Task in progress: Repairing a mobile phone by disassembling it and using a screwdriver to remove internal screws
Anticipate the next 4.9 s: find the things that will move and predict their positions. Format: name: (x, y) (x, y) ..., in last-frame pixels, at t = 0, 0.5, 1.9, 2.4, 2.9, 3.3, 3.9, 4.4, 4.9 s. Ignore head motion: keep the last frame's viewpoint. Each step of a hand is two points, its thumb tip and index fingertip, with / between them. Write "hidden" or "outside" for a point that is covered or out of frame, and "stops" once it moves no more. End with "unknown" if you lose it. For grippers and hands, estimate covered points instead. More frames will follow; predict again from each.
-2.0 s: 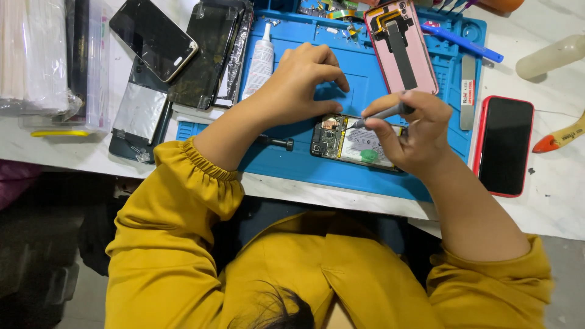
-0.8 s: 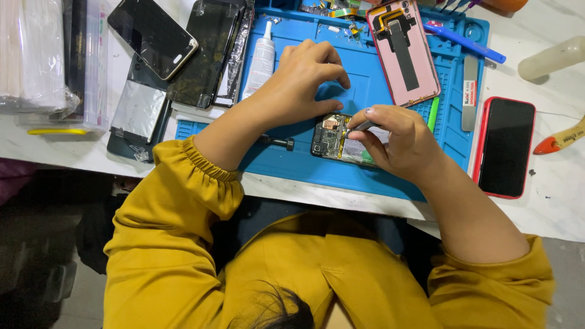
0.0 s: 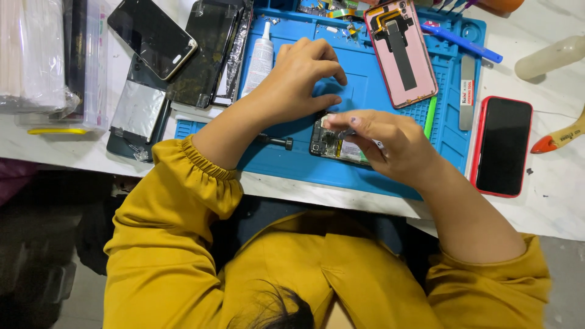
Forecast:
gray precision screwdriver: (364, 137) (370, 144) hidden hidden (413, 86) (395, 93) (378, 100) (377, 106) (392, 106)
left hand: (338, 102)/(343, 87) (324, 66)/(325, 54) (322, 68)/(323, 54) (323, 70)/(324, 56) (328, 60)/(315, 68) (316, 67)/(328, 55) (329, 115)/(331, 119) (328, 97)/(336, 99) (330, 94)/(336, 92)
right hand: (348, 136)/(354, 121) (341, 138)/(359, 125) (330, 141)/(346, 138) (327, 143)/(341, 138) (390, 81)/(394, 66) (378, 101)/(363, 79) (379, 106)/(367, 89) (376, 103)/(371, 82) (398, 87)/(435, 40)

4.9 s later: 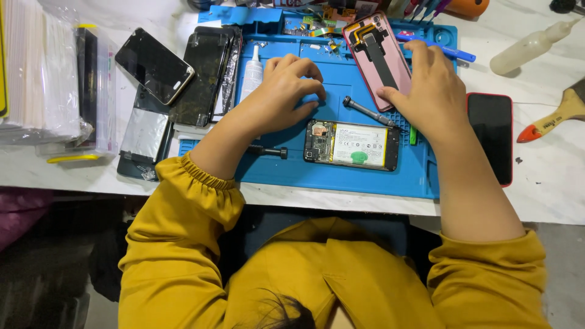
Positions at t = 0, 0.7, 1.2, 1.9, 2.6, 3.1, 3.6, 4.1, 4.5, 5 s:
red phone back cover: (378, 62) (360, 87) (362, 106) (355, 113) (360, 112) (356, 125) (352, 143) (362, 146) (370, 147) (373, 147)
left hand: (317, 104)/(323, 101) (318, 86)/(320, 39) (319, 115)/(325, 98) (326, 99)/(333, 99) (329, 109)/(335, 101) (329, 133)/(335, 117) (318, 163)/(339, 121) (317, 163)/(339, 126) (319, 167)/(350, 125) (329, 167)/(356, 127)
right hand: (380, 92)/(408, 47) (388, 92)/(388, 88) (388, 107)/(386, 103) (389, 98)/(376, 103) (390, 117)/(390, 114) (375, 138)/(376, 119) (375, 166)/(369, 131) (361, 154)/(365, 124) (369, 142)/(384, 126) (365, 140)/(379, 127)

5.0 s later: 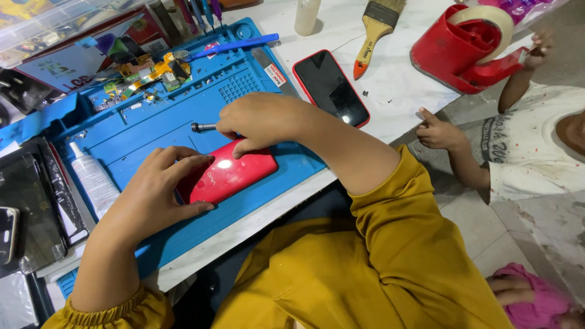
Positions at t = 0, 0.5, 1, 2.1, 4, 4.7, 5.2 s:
left hand: (214, 207)/(212, 158) (212, 207)/(212, 159) (213, 214)/(209, 156) (207, 195)/(203, 159) (112, 203)/(99, 172) outside unknown
right hand: (237, 159)/(240, 140) (236, 158)/(234, 138) (234, 154)/(231, 138) (231, 149)/(228, 140) (198, 88)/(207, 89) (205, 88)/(207, 86) (199, 89)/(199, 85)

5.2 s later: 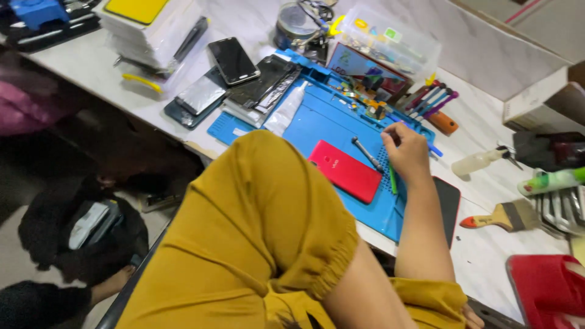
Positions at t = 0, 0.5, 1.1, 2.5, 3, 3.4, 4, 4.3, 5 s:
red phone back cover: (346, 171) (346, 171) (346, 172) (356, 154) (359, 145) (360, 145) (361, 146) (359, 145) (365, 145)
right hand: (383, 134)/(385, 133) (388, 141)/(389, 140) (346, 194)/(350, 154) (360, 176)/(369, 134) (361, 167)/(371, 129) (364, 165)/(375, 130) (364, 169)/(375, 135) (362, 170)/(374, 132) (369, 152)/(383, 145)

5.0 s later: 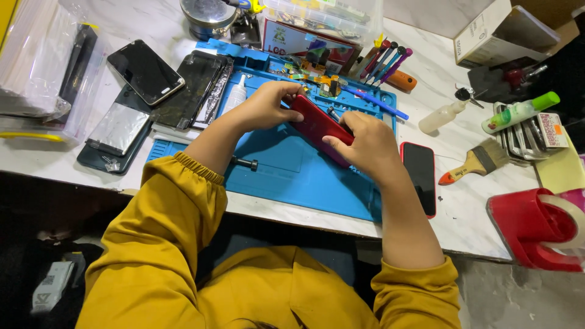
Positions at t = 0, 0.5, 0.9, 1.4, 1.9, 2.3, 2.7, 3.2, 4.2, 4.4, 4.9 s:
red phone back cover: (320, 129) (319, 131) (318, 132) (312, 118) (311, 117) (314, 124) (314, 123) (318, 128) (311, 125) (311, 127) (316, 132)
left hand: (303, 119)/(306, 105) (295, 122)/(299, 109) (302, 125)/(304, 111) (307, 103)/(304, 89) (306, 102)/(303, 90) (310, 110)/(308, 94) (310, 108)/(308, 94) (318, 112)/(318, 110) (297, 93)/(304, 97) (298, 107)/(308, 103) (320, 130)/(323, 125)
right hand: (325, 140)/(338, 128) (334, 150)/(340, 151) (332, 150)/(339, 152) (325, 146)/(339, 156) (323, 145)/(343, 159) (318, 142)/(344, 156) (318, 140)/(343, 154) (313, 139)/(337, 154) (308, 142)/(335, 155) (308, 143)/(335, 155) (311, 146)/(332, 156)

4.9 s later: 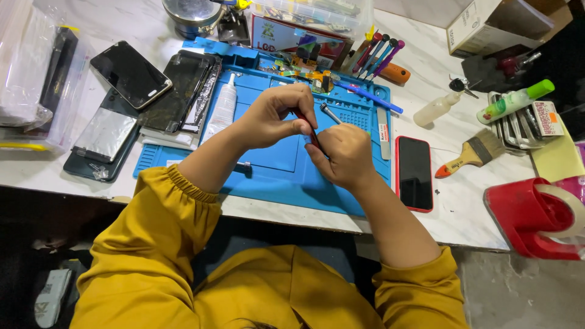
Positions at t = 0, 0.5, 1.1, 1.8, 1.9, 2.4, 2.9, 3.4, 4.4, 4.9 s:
red phone back cover: (309, 131) (312, 134) (319, 127) (328, 146) (329, 147) (325, 133) (311, 96) (315, 130) (317, 147) (319, 153)
opened phone body with white battery: (306, 139) (312, 144) (318, 150) (319, 148) (319, 149) (314, 111) (310, 75) (311, 110) (317, 125) (322, 135)
left hand: (313, 129)/(316, 123) (324, 146)/(322, 140) (325, 148)/(336, 103) (320, 138)/(327, 136) (319, 138)/(327, 138) (330, 141)/(336, 119) (293, 87)/(285, 79) (314, 130)/(309, 113) (319, 136)/(318, 125) (321, 135)/(322, 129)
right hand: (305, 145)/(327, 155) (308, 145)/(325, 155) (326, 146)/(338, 154) (326, 156)/(348, 165) (327, 155)/(346, 167) (351, 131)/(355, 152) (351, 112)/(358, 111) (324, 145)/(343, 155) (317, 140)/(341, 157) (316, 143)/(340, 160)

